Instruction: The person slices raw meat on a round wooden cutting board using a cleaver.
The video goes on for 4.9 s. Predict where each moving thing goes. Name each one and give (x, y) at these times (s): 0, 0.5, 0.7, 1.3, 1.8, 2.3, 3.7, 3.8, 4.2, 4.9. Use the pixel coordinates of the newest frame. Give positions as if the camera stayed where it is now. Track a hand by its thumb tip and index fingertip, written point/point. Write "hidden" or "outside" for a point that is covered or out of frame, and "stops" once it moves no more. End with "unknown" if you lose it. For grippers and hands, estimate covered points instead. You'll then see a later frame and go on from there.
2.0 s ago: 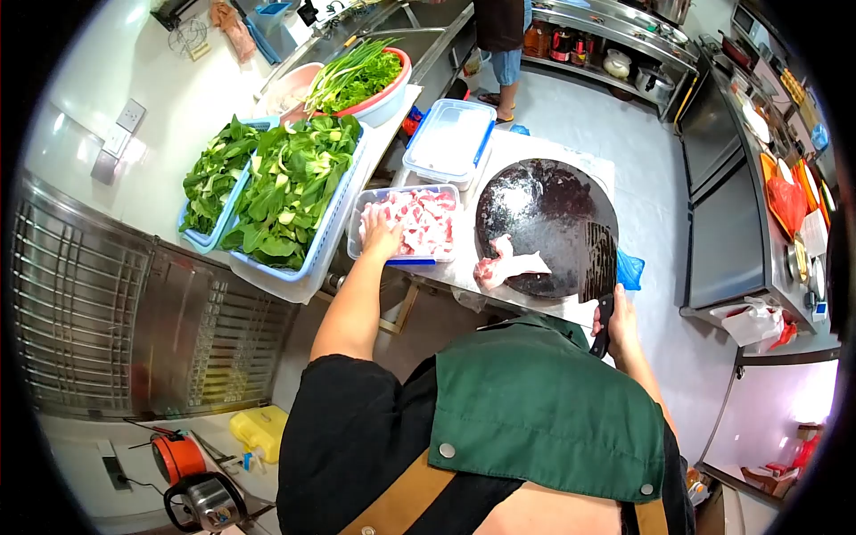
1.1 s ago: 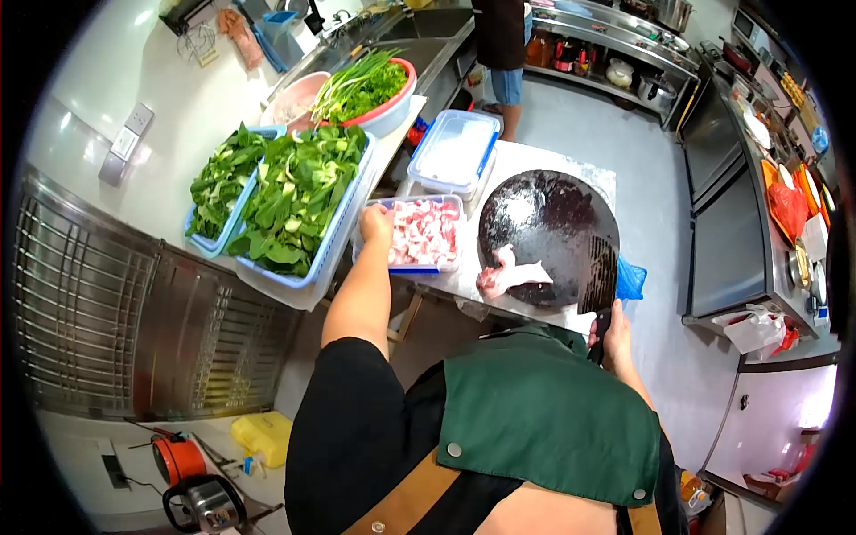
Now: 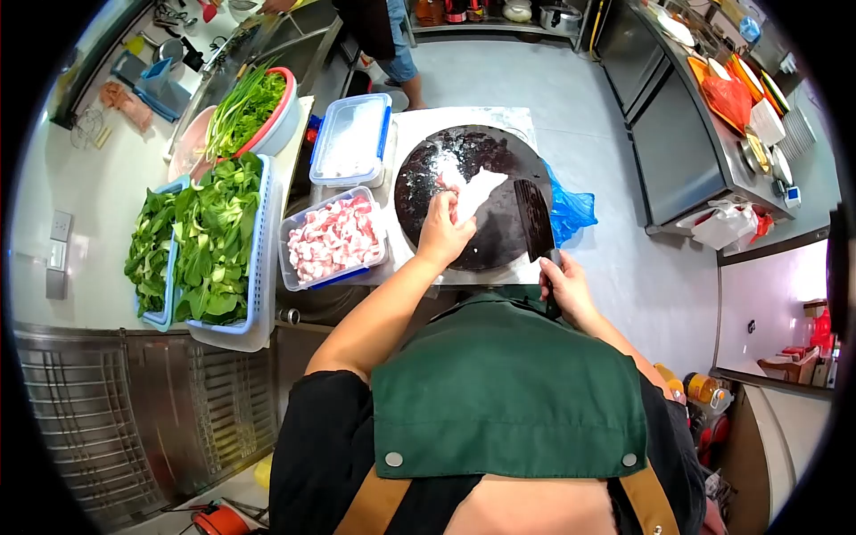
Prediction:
dark cleaver: (536, 230) (504, 230) (503, 218) (473, 191) (470, 190) (499, 217) (487, 212) (495, 219) (497, 210) (489, 221)
large piece of raw meat: (467, 195) (446, 224) (445, 223) (444, 213) (437, 217) stops
left hand: (468, 223)/(454, 203) (480, 232)/(480, 221) (480, 223)/(482, 217) (471, 224)/(481, 215) (468, 221)/(478, 212) (470, 222)/(477, 214) (467, 222)/(473, 217) stops
right hand: (543, 258)/(543, 265) (528, 240)/(535, 243) (522, 235)/(539, 237) (492, 206)/(508, 214) (488, 200)/(500, 211) (513, 224)/(528, 236) (498, 217)/(509, 228) (504, 222)/(514, 233) (513, 215)/(521, 232) (501, 229)/(514, 238)

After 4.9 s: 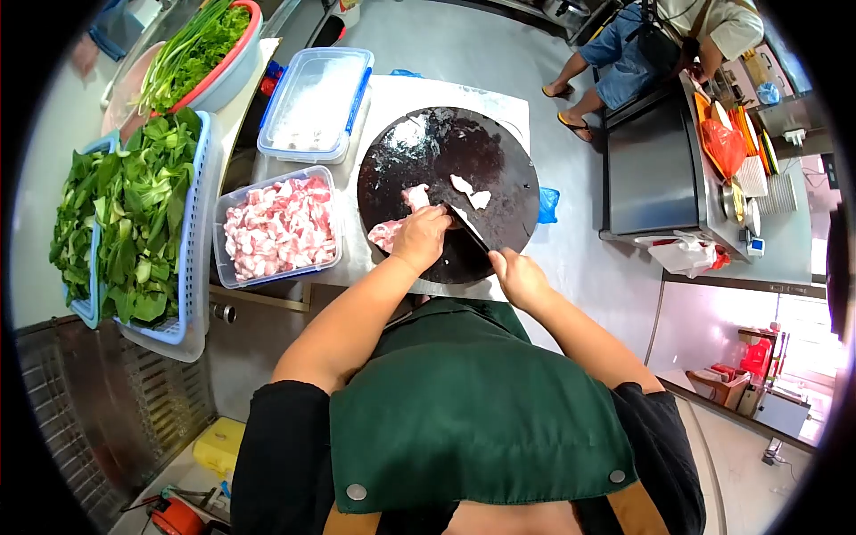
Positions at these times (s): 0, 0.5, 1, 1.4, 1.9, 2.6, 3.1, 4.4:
dark cleaver: (471, 233) (474, 230) (461, 230) (456, 206) (495, 215) (490, 237) (471, 235) (508, 226)
large piece of raw meat: (404, 223) (404, 222) (402, 222) (425, 218) (432, 229) (427, 223) (422, 231) (418, 247)
left hand: (443, 228)/(446, 224) (444, 236)/(452, 229) (439, 234)/(444, 231) (430, 224)/(422, 217) (440, 239)/(441, 232) (435, 226)/(421, 213) (420, 243)/(427, 229) (443, 219)/(455, 210)
right hand: (484, 247)/(494, 256) (496, 246)/(501, 259) (477, 245)/(485, 257) (477, 218)/(476, 231) (520, 242)/(513, 256) (511, 265)/(509, 267) (488, 256)/(503, 257) (530, 245)/(517, 263)

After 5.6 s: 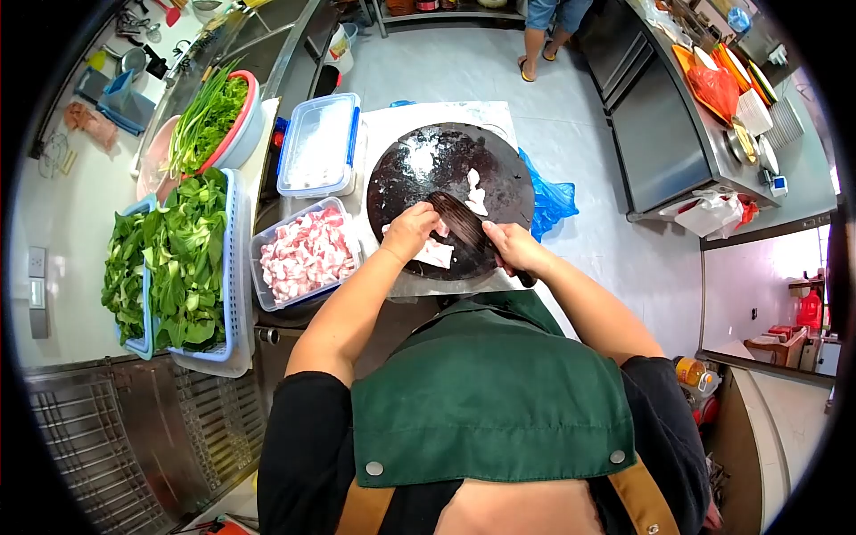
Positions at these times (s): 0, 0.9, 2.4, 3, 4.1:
dark cleaver: (467, 227) (435, 198) (503, 201) (476, 222) (518, 204)
small chunk of raw meat: (439, 226) (438, 232) (442, 221) (436, 222) (448, 206)
left hand: (434, 224)/(436, 220) (431, 231)/(433, 229) (442, 222)/(446, 195) (433, 223)/(422, 216) (452, 222)/(444, 188)
right hand: (483, 224)/(487, 249) (451, 201)/(456, 225) (531, 208)/(519, 235) (499, 237)/(502, 256) (540, 206)/(529, 231)

